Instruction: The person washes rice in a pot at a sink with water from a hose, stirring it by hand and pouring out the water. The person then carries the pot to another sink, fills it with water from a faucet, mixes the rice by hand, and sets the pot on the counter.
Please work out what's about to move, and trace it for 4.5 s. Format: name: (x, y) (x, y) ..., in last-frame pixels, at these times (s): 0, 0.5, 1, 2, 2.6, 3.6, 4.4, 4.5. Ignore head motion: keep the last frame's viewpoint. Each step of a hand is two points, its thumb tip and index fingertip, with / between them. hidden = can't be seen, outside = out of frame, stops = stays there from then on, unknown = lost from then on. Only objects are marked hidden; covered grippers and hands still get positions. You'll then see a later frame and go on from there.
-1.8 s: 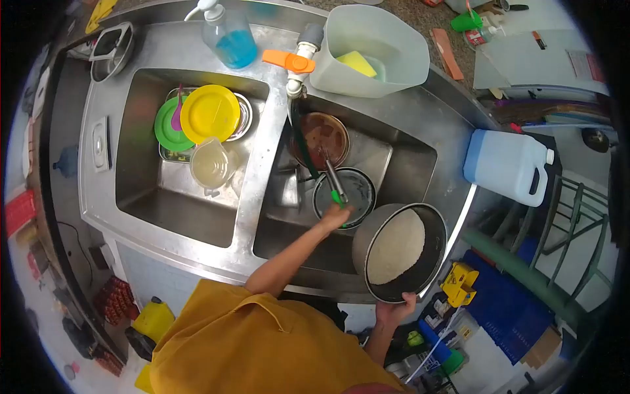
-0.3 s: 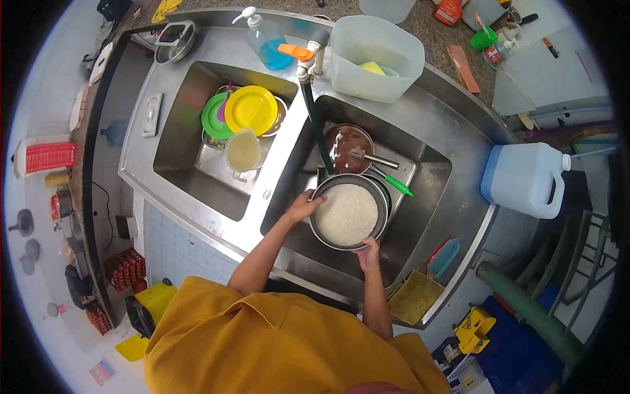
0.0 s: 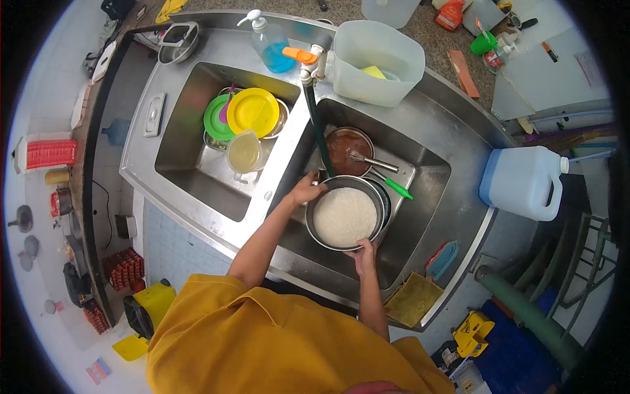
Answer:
dark green hose: (318, 130) (319, 133) (318, 135) (318, 135) (313, 116) (315, 121) stops
left hand: (323, 187)/(315, 169) (326, 178)/(320, 167) (304, 64)/(296, 59) (297, 108)/(283, 106) (339, 187)/(339, 176) stops

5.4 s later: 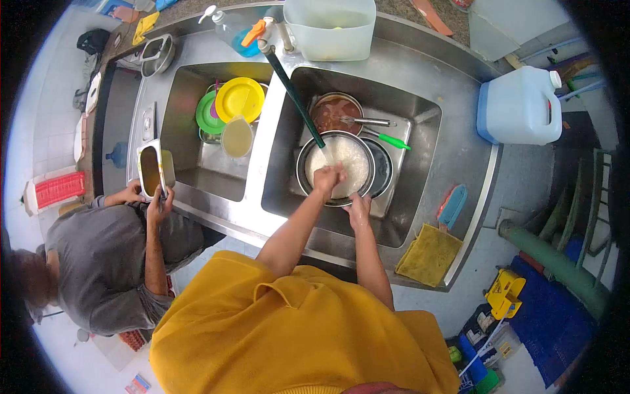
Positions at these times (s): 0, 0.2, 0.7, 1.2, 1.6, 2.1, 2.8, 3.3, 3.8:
left hand: (341, 167)/(341, 168) (310, 181)/(293, 172) (313, 192)/(292, 172) stops
right hand: (352, 195)/(356, 187) (355, 192)/(361, 185) (363, 190)/(382, 174) (333, 164)/(339, 150) (333, 173)/(336, 159) (322, 169)/(327, 153) (315, 160)/(320, 146) (327, 189)/(321, 176) (328, 157)/(336, 144)

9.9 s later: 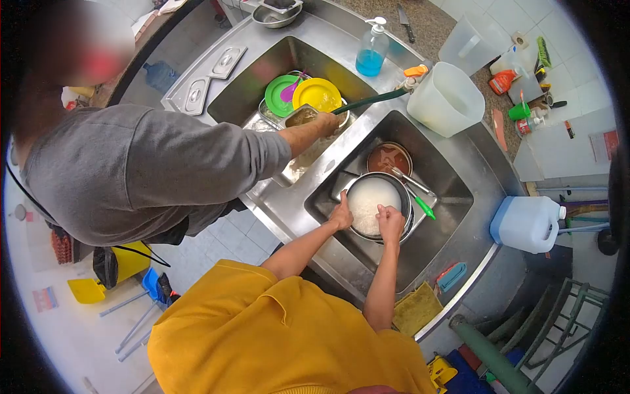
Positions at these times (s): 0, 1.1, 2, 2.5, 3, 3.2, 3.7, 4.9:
metal pot of rice: (377, 206) (378, 204) hidden hidden (401, 218) (374, 205) stops

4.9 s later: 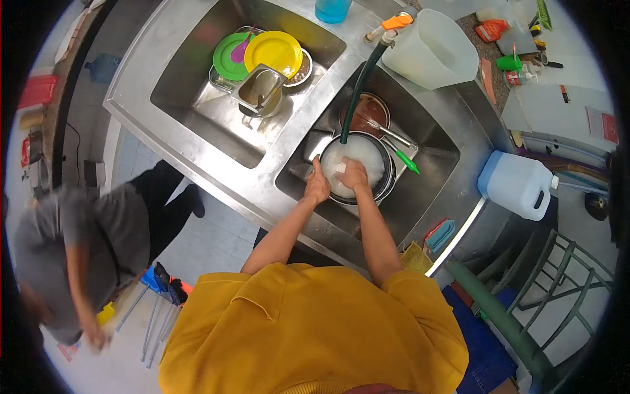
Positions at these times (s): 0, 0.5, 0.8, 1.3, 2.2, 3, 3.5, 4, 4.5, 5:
right hand: (339, 177)/(343, 159) (341, 173)/(333, 161) (343, 176)/(341, 165) (352, 191)/(359, 164) (340, 177)/(351, 154) (336, 165)/(338, 166) (346, 190)/(360, 158) (350, 180)/(353, 178) (341, 173)/(351, 168) (339, 186)/(334, 163)

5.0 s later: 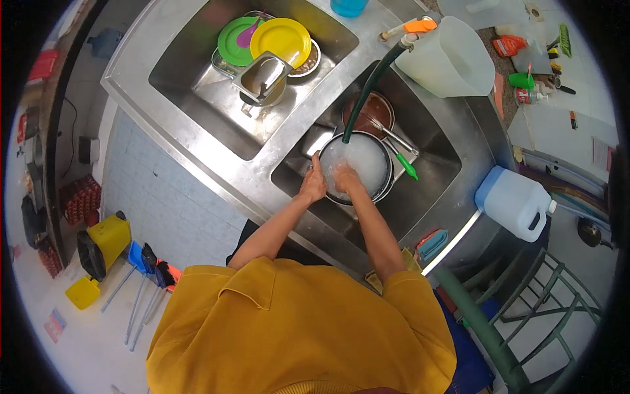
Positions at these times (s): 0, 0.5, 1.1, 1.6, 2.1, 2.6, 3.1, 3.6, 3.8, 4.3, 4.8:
metal pot of rice: (355, 167) (356, 168) (355, 168) (354, 168) (355, 168) (354, 168) (350, 176) (357, 182) (360, 184) (363, 187) (364, 188)
left hand: (321, 180)/(315, 150) (323, 180)/(316, 149) (322, 179)/(316, 150) (321, 178)/(315, 150) (321, 178)/(316, 150) (316, 169)/(313, 153) (313, 166)/(311, 156) (319, 170)/(318, 158) (325, 170)/(320, 159) (331, 171)/(323, 163) (331, 172)/(323, 166)
right hand: (335, 184)/(332, 160) (331, 164)/(334, 157) (344, 171)/(356, 158) (340, 135)/(341, 135) (372, 166)/(380, 166) (381, 171)/(386, 174) (380, 188)/(381, 192) (388, 200)/(388, 197) (392, 202)/(391, 197) (395, 205)/(395, 200) (396, 206)/(395, 201)

